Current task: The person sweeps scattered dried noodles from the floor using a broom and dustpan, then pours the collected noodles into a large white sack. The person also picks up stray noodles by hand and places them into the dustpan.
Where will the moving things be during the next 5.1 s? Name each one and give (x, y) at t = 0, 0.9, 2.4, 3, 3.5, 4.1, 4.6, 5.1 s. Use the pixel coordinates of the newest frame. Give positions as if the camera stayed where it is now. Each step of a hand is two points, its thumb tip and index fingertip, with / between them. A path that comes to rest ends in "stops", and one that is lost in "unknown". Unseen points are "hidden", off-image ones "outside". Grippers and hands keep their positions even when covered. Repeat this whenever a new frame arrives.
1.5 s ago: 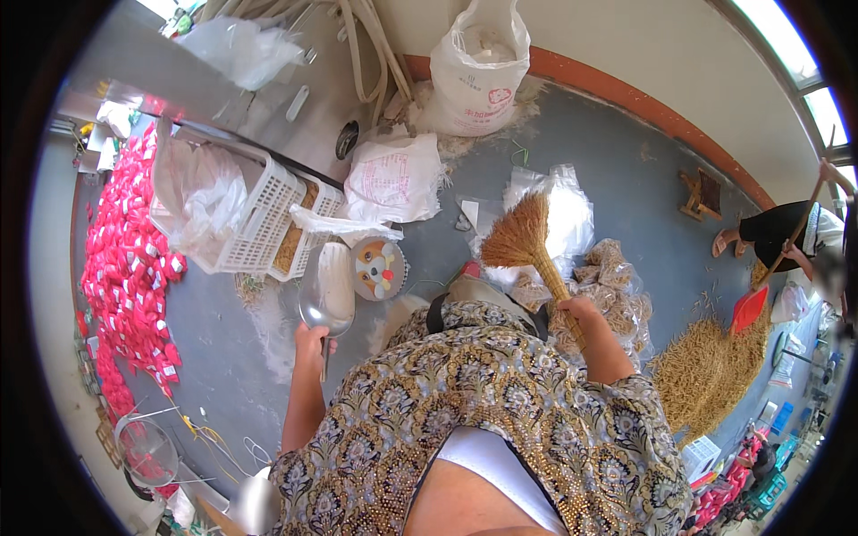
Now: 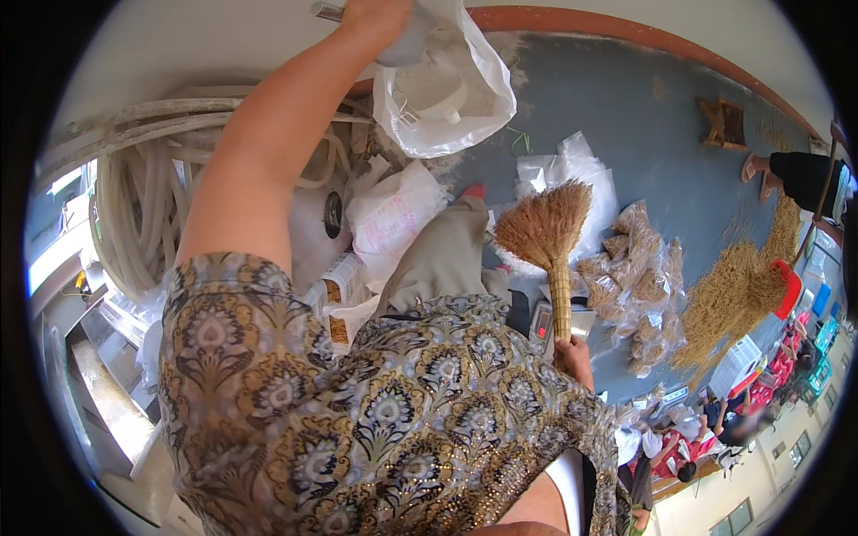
straw hand broom: (555, 260) (562, 308) (491, 401) (508, 414) (504, 415) (520, 431) (541, 435) (558, 434)
metal scoop: (399, 38) (418, 73) (536, 201) (569, 258) (600, 304) (615, 306) (607, 324) (569, 320)
left hand: (395, 11)/outside (380, 71)/(394, 41) (542, 183)/(550, 168) (571, 250)/(587, 240) (607, 303)/(622, 287) (627, 296)/(637, 286) (613, 317)/(626, 303) (576, 314)/(592, 295)
right hand: (557, 338)/(556, 340) (533, 360)/(532, 359) (451, 402)/(444, 400) (474, 419)/(466, 419) (472, 422)/(466, 421) (488, 433)/(482, 432) (511, 443)/(506, 442) (528, 448)/(524, 448)

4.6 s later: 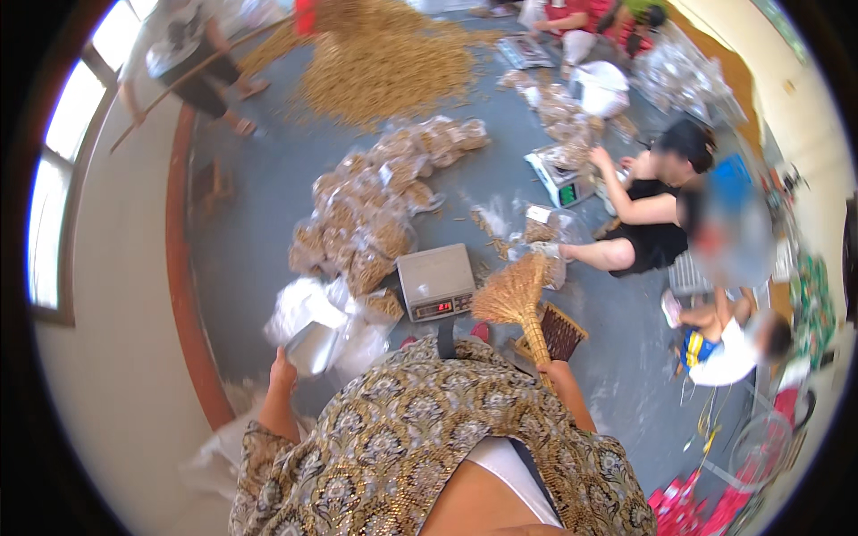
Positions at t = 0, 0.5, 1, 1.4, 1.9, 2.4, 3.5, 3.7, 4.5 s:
straw hand broom: (527, 316) (530, 280) (505, 276) (512, 284) (530, 282) (560, 251) (548, 170) (543, 136) (494, 67)
metal scoop: (311, 348) (321, 390) (308, 370) (310, 397) (311, 355) (361, 309) (416, 169) (412, 141) (440, 160)
left hand: (287, 365)/(282, 346) (304, 397)/(289, 384) (291, 396)/(277, 378) (290, 413)/(283, 401) (290, 371)/(284, 353) (339, 325)/(331, 303) (390, 169)/(384, 161) (390, 138)/(385, 132) (429, 173)/(410, 172)
right hand: (537, 367)/(540, 370) (557, 324)/(558, 330) (544, 322)/(546, 325) (536, 335)/(538, 339) (544, 339)/(545, 343) (581, 298)/(580, 302) (576, 201)/(577, 205) (573, 167)/(572, 171) (551, 85)/(549, 89)

